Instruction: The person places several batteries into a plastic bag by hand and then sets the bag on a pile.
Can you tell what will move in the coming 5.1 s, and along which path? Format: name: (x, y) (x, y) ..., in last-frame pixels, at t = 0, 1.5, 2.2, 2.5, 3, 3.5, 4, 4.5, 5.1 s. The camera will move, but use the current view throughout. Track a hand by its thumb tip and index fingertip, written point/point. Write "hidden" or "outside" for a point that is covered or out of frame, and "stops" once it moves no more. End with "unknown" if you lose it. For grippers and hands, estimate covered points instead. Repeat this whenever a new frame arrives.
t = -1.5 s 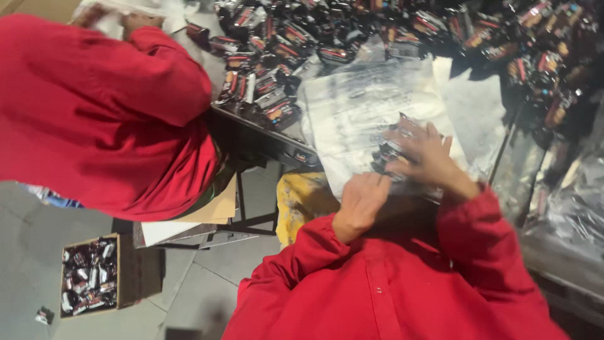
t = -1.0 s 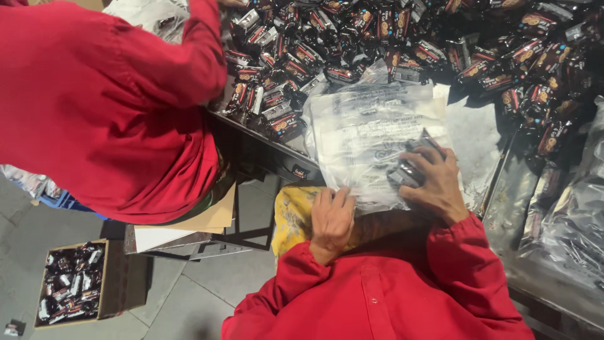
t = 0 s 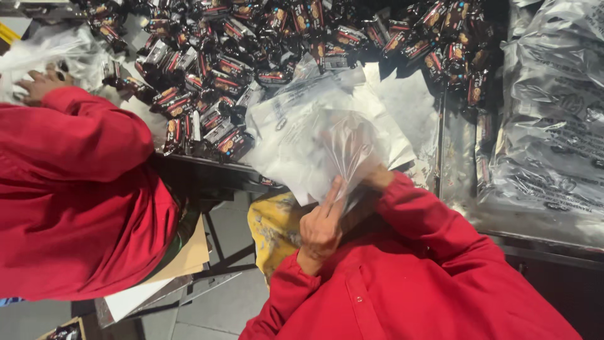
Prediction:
clear printed plastic bag: (326, 146) (324, 135) (325, 131) (315, 132) (296, 129) (297, 128) (311, 132) (309, 130) (314, 137)
bunch of dark wrapped packets: (344, 142) (324, 122) (324, 122) (324, 122) hidden hidden hidden hidden hidden
bunch of dark wrapped packets: hidden (413, 95) (433, 106) (406, 133) (316, 156) (270, 137) stops
bunch of dark wrapped packets: hidden hidden hidden hidden hidden hidden hidden (387, 39) (389, 72)
left hand: (331, 215)/(343, 189) (309, 200)/(314, 172) (309, 192)/(315, 166) (308, 188)/(311, 155) (325, 189)/(330, 159) (330, 197)/(337, 169) (302, 193)/(309, 164) stops
right hand: (327, 148)/(319, 122) (399, 114)/(401, 82) (418, 125)/(425, 93) (402, 153)/(403, 122) (320, 176)/(310, 150) (279, 154)/(279, 114) (376, 56)/(374, 45) (366, 62)/(372, 35) (373, 92)/(379, 71)

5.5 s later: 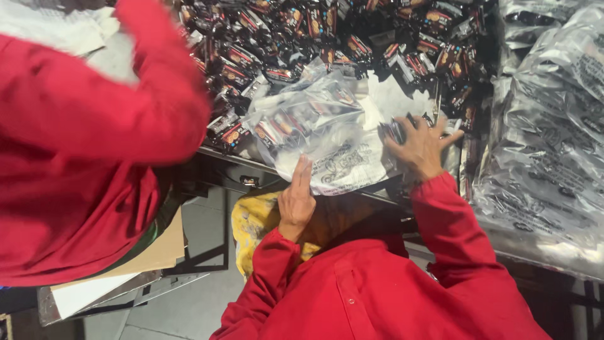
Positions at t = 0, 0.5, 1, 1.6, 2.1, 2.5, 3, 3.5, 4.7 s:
clear printed plastic bag: (316, 134) (318, 134) (316, 132) (326, 129) (329, 133) (330, 136) (329, 143) (326, 141) (327, 136)
bunch of dark wrapped packets: (404, 130) (390, 160) (362, 163) (378, 178) hidden hidden hidden hidden hidden
bunch of dark wrapped packets: hidden hidden hidden hidden hidden hidden (410, 84) (400, 106) hidden
left hand: (301, 191)/(310, 161) (305, 186)/(319, 154) (314, 191)/(321, 156) (312, 201)/(324, 169) (314, 199)/(324, 172) (309, 204)/(320, 173) (304, 207)/(316, 174) (306, 203)/(318, 175) (320, 196)/(332, 166)
right hand: (389, 144)/(398, 123) (391, 174)/(388, 141) (357, 187)/(354, 155) (370, 192)/(366, 170) (324, 233)/(318, 218) (319, 256)/(305, 242) (389, 112)/(396, 96) (384, 126)/(385, 103) (441, 152)/(449, 128)

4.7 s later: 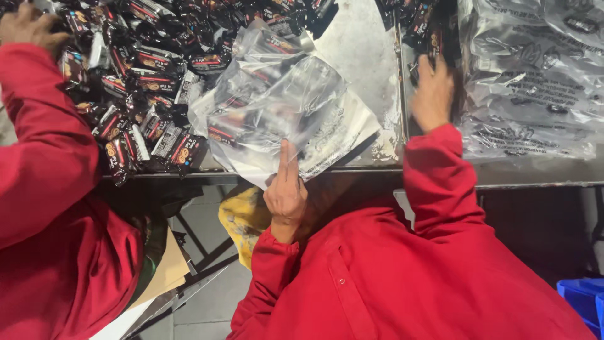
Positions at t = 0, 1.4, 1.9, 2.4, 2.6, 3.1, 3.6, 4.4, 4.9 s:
clear printed plastic bag: (278, 113) (331, 120) hidden hidden hidden hidden hidden hidden hidden
clear printed plastic bag: hidden (284, 117) (284, 117) (284, 117) (282, 115) (270, 114) (278, 123) (281, 121) (270, 115)
bunch of dark wrapped packets: hidden hidden hidden hidden hidden outside (372, 16) (366, 38) (316, 106)
left hand: (291, 177)/(292, 145) (356, 220)/(368, 201) (328, 200)/(337, 187) (305, 184)/(306, 169) (302, 179)/(297, 167) (296, 163)/(288, 161) (316, 164)/(294, 160) (299, 183)/(301, 170) (310, 165)/(311, 158)
right hand: (412, 91)/(413, 62) (354, 109)/(328, 109) unknown

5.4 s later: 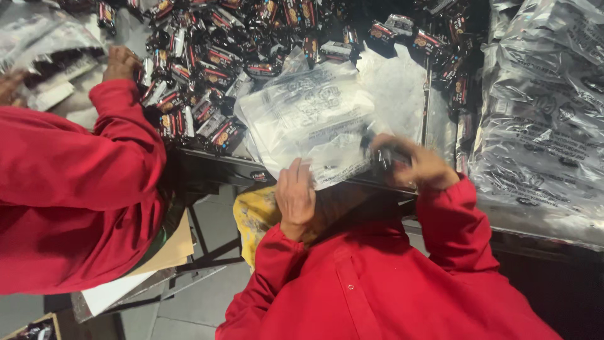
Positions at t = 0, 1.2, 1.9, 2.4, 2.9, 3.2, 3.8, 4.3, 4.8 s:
clear printed plastic bag: (311, 125) (311, 120) (318, 118) (332, 132) (330, 126) (328, 130) (324, 125) (304, 124) (292, 125)
bunch of dark wrapped packets: (385, 159) (349, 179) (330, 104) (330, 104) (330, 104) (330, 104) (330, 104) hidden hidden
bunch of dark wrapped packets: hidden hidden hidden (450, 17) (383, 55) (429, 69) (427, 149) (345, 167) (276, 156)
left hand: (309, 177)/(309, 158) (333, 201)/(354, 167) (316, 183)/(326, 147) (313, 189)/(325, 161) (316, 183)/(324, 153) (315, 185)/(324, 156) (319, 180)/(328, 152) (315, 181)/(320, 146) (318, 196)/(328, 163)
right hand: (390, 178)/(367, 150) (345, 188)/(333, 163) (328, 167)/(320, 150) (431, 37)/outside (365, 79)/(370, 46) (413, 85)/(428, 50) (425, 159)/(422, 131) (372, 195)/(349, 161) (290, 154)/(288, 131)

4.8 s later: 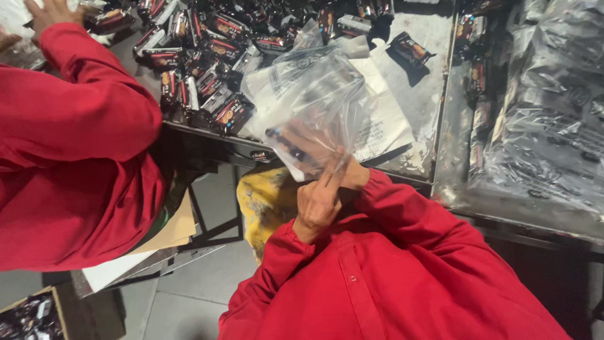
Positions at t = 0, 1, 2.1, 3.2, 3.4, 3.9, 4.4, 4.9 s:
clear printed plastic bag: (313, 113) (327, 120) (344, 115) (334, 125) (335, 119) (336, 122) (339, 117) (336, 114)
bunch of dark wrapped packets: (297, 146) (313, 115) stops
bunch of dark wrapped packets: hidden (405, 31) (379, 145) (378, 124) stops
left hand: (333, 190)/(348, 156) (310, 182)/(323, 149) (334, 192)/(347, 163) (348, 187)/(360, 159) (345, 187)/(358, 158) (343, 185)/(357, 159) (345, 179)/(358, 155) (345, 178)/(357, 154)
right hand: (304, 142)/(304, 118) (372, 50)/(385, 27) (358, 162)/(370, 132) (435, 109)/(423, 107) (478, 27)/(495, 13) (465, 51)/(479, 59) (466, 99)/(470, 74) (448, 60)/(459, 25)

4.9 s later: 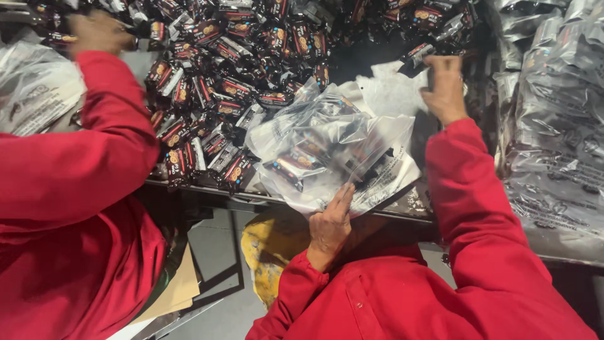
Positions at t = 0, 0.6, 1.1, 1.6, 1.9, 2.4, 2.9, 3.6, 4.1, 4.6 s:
bunch of dark wrapped packets: (422, 57) (388, 83) (430, 84) (403, 194) (349, 185) (303, 171) hidden hidden hidden hidden
left hand: (344, 210)/(352, 186) (340, 209)/(351, 185) (339, 210)/(351, 185) (336, 196)/(337, 163) (335, 216)/(340, 194) (345, 225)/(355, 202) (342, 223)/(352, 212) (353, 239)/(367, 224) (351, 231)/(359, 215) (341, 205)/(343, 188)
right hand: (423, 93)/(428, 64) (373, 100)/(394, 71) (417, 90)/(434, 68) (421, 198)/(386, 179) (342, 211)/(331, 172) (330, 203)/(325, 178) (365, 192)/(348, 200) unknown

